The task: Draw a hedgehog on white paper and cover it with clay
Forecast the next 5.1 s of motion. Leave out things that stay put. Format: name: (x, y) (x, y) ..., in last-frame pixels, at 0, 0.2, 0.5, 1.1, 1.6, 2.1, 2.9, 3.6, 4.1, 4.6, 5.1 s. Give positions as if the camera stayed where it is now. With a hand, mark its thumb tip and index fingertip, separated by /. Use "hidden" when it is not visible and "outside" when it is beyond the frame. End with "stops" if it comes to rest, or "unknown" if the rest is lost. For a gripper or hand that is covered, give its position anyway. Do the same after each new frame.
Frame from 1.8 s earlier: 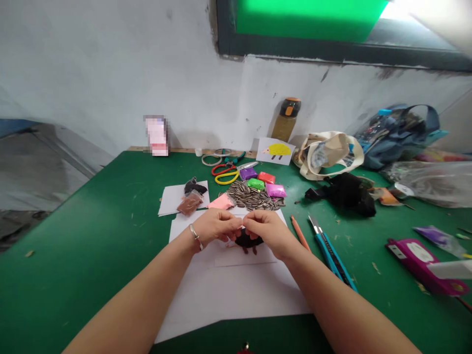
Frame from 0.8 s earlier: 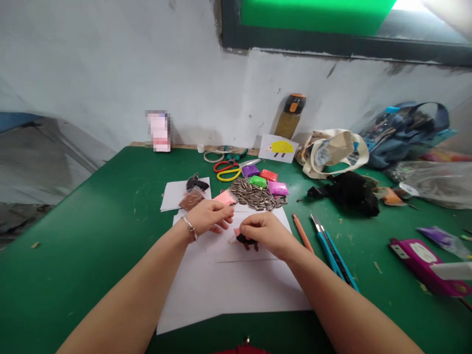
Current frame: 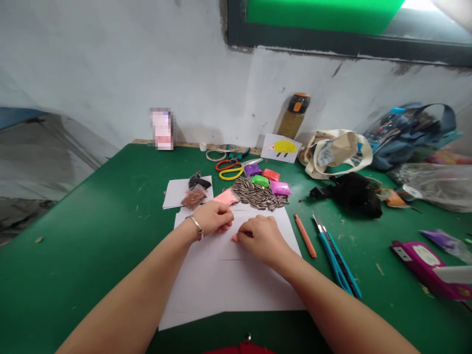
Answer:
small pink clay piece: (235, 238) (237, 236) (237, 235) (238, 236) (238, 237) (240, 236) (243, 235) (246, 236) (245, 238) (244, 239) (247, 241)
white card with black clay hedgehog: (247, 243) (247, 243) (247, 243) (247, 243) (247, 243) (247, 243) (247, 243) (254, 243) stops
left hand: (237, 218)/(233, 225) (237, 229)/(238, 234) (238, 238)/(236, 241) (238, 236)/(236, 239) (235, 237)/(234, 240) (238, 238)/(238, 243) (237, 238)/(234, 236) (251, 236)/(244, 242) (252, 238)/(245, 243) (241, 229)/(240, 235) (240, 237)/(241, 235)
right hand: (241, 233)/(241, 242) (244, 231)/(242, 239) (245, 232)/(240, 239) (245, 231)/(243, 238) (246, 232)/(244, 238) (249, 233)/(248, 239) (253, 233)/(251, 241) (250, 232)/(249, 236) (248, 235)/(243, 240) (250, 237)/(246, 242) (251, 239)/(247, 243)

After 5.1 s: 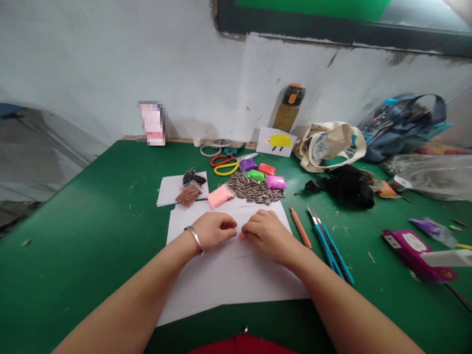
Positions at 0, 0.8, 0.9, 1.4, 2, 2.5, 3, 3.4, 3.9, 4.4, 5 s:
left hand: (235, 232)/(237, 230) (243, 238)/(242, 245) (242, 239)/(243, 244) (239, 243)/(241, 247) (237, 247)/(241, 247) (238, 247)/(241, 247) (237, 248)/(240, 249) (238, 249)/(238, 251) (237, 250)/(239, 252) (238, 243)/(240, 246) (237, 243)/(241, 245)
right hand: (246, 233)/(243, 238) (255, 229)/(247, 233) (262, 228)/(251, 233) (258, 237)/(244, 239) (261, 236)/(246, 240) (263, 236)/(249, 238) (262, 237)/(246, 238) (260, 235)/(246, 237) (258, 236)/(244, 236) (266, 239)/(245, 240) (263, 235)/(247, 237)

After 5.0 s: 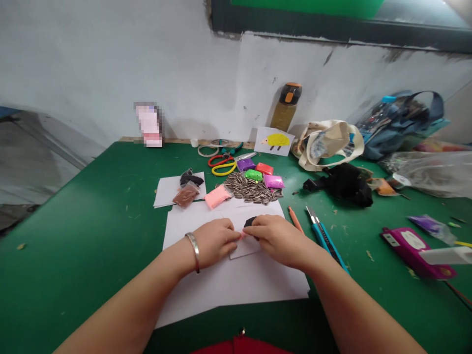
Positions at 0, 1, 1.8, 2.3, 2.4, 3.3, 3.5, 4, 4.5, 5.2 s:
right hand: (261, 236)/(245, 238) (244, 235)/(239, 238) (242, 237)/(238, 244) (243, 236)/(238, 240) (243, 235)/(238, 238) (251, 229)/(247, 236) (253, 232)/(242, 237) (256, 234)/(242, 239) (267, 233)/(246, 238) (260, 234)/(247, 237)

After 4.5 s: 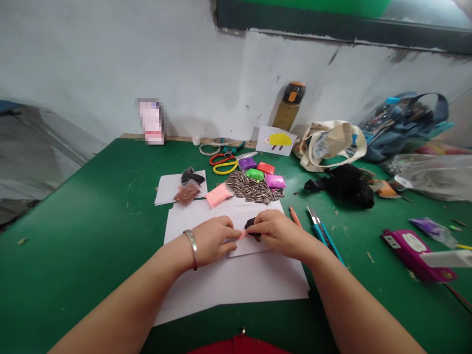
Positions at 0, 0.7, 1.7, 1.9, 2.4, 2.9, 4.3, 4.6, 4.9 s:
left hand: (234, 246)/(243, 242) (236, 248)/(243, 242) (236, 246)/(241, 244) (236, 246)/(241, 244) (237, 244)/(239, 243) (234, 255)/(238, 230) (235, 258)/(240, 233) (234, 260)/(240, 234) (235, 262)/(238, 236)
right hand: (268, 232)/(246, 237) (261, 232)/(247, 236) (258, 236)/(243, 240) (261, 237)/(245, 241) (260, 236)/(246, 240) (260, 233)/(249, 229) (259, 237)/(242, 235) (263, 236)/(242, 235) (257, 236)/(240, 231)

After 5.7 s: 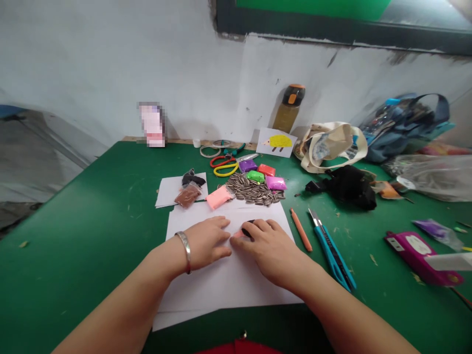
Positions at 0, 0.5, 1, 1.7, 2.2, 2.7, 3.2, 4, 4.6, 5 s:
left hand: (229, 252)/(227, 246) (231, 252)/(228, 246) (231, 253)/(228, 247) (231, 255)/(232, 243) (235, 257)/(237, 241) (235, 256)/(240, 236) (233, 256)/(237, 241) (233, 256)/(235, 241) stops
right hand: (254, 249)/(234, 242) (254, 246)/(235, 238) (255, 243)/(237, 238) (261, 236)/(240, 233) (259, 241)/(240, 236) (260, 242)/(241, 239) (261, 238)/(241, 236) (259, 240)/(242, 238) (260, 240)/(244, 240) (260, 243)/(239, 239)

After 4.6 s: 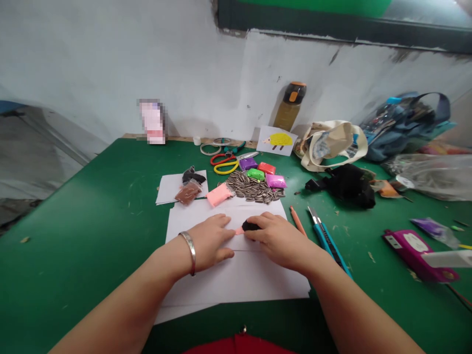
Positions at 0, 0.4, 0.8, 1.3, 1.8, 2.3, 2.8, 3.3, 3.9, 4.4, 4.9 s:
right hand: (260, 237)/(244, 237) (260, 240)/(239, 236) (257, 242)/(240, 239) (254, 242)/(235, 234) (261, 234)/(240, 223) (258, 236)/(237, 227) (252, 241)/(235, 236) (251, 243)/(236, 239) (255, 237)/(238, 231) (254, 236)/(240, 233) (262, 233)/(244, 232)

